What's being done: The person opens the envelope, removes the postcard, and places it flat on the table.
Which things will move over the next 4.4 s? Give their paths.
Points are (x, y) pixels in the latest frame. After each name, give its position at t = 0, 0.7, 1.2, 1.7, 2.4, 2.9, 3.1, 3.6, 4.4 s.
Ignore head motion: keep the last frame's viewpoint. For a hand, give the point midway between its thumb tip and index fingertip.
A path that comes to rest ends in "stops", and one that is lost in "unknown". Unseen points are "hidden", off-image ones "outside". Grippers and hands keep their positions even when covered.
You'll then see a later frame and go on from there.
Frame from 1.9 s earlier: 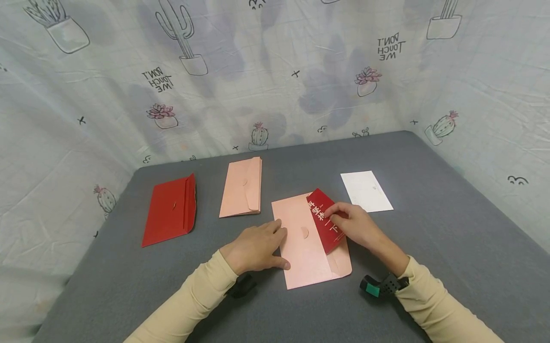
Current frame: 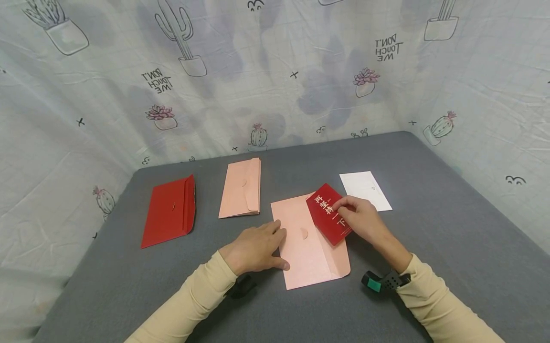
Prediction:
red postcard with white characters: (331, 213) (339, 200) (355, 192) (362, 191) (363, 197) stops
pink envelope: (308, 240) (307, 241) (307, 241) (307, 241) (307, 241) (307, 241) (307, 241) (311, 216) hidden
left hand: (283, 253) (283, 253) (282, 255) (281, 257) (282, 254) (282, 255) (281, 256) (280, 223) unknown
right hand: (334, 210) (347, 198) (362, 191) (370, 191) (372, 202) (340, 206) (325, 223) (334, 207) unknown

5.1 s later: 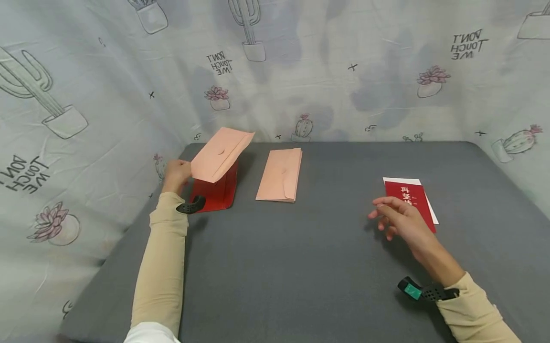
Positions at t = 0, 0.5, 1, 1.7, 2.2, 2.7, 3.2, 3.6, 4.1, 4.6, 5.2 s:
pink envelope: (222, 153) (220, 170) stops
pink envelope: (280, 174) (280, 174) (280, 174) (285, 176) (300, 185) (337, 225) (343, 236) (343, 236) (336, 245) stops
left hand: (182, 171) (189, 160) (273, 179) (260, 175) (292, 183) (324, 235) (330, 244) (328, 256) stops
right hand: (373, 207) (376, 206) (379, 206) (379, 208) (378, 209) (376, 209) (360, 223) (343, 234) (334, 246) stops

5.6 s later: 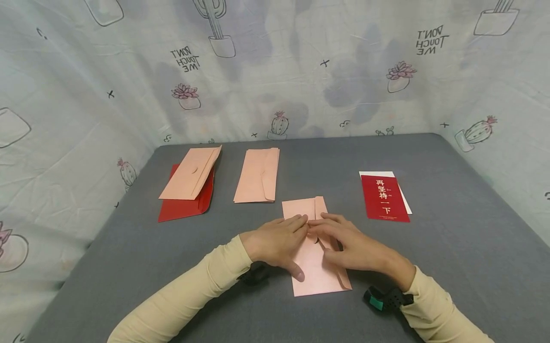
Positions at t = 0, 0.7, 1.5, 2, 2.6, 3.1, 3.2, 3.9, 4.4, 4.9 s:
right hand: (314, 245) (313, 243) (334, 220) (338, 220) (334, 223) (335, 226) (334, 227) (333, 229) (329, 234) (329, 237)

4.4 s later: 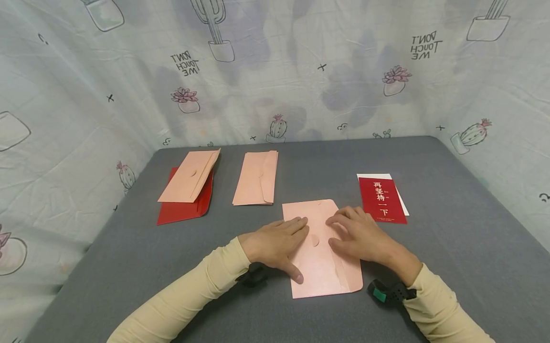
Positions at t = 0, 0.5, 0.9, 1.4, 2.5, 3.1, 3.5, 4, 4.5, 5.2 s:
dark green postcard: hidden hidden hidden hidden (329, 254) (333, 245) (332, 235) (335, 235) (335, 235) (338, 237)
right hand: (328, 236) (327, 238) (328, 242) (330, 248) (320, 245) (324, 241) (326, 229) (328, 226) (328, 225) (333, 225)

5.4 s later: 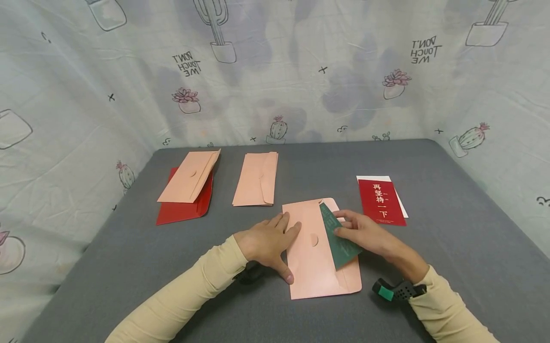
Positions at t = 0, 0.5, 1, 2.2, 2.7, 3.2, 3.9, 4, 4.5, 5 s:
dark green postcard: (339, 238) (339, 236) (341, 231) (344, 230) (347, 232) (348, 233) (349, 232) (349, 232) (354, 227) (353, 225)
right hand: (331, 225) (334, 222) (338, 216) (343, 215) (343, 210) (339, 218) (336, 219) (337, 218) (346, 210) (356, 201)

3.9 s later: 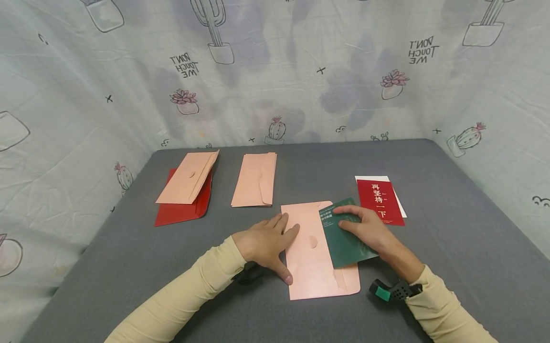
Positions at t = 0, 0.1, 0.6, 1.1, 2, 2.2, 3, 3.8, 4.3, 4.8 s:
dark green postcard: (347, 232) (347, 232) (352, 227) (351, 226) (355, 221) (357, 220) (361, 217) (355, 205) (357, 198) (367, 205)
right hand: (335, 219) (336, 218) (345, 211) (354, 201) (361, 196) (363, 195) (370, 191) (362, 196) (364, 200) (379, 190)

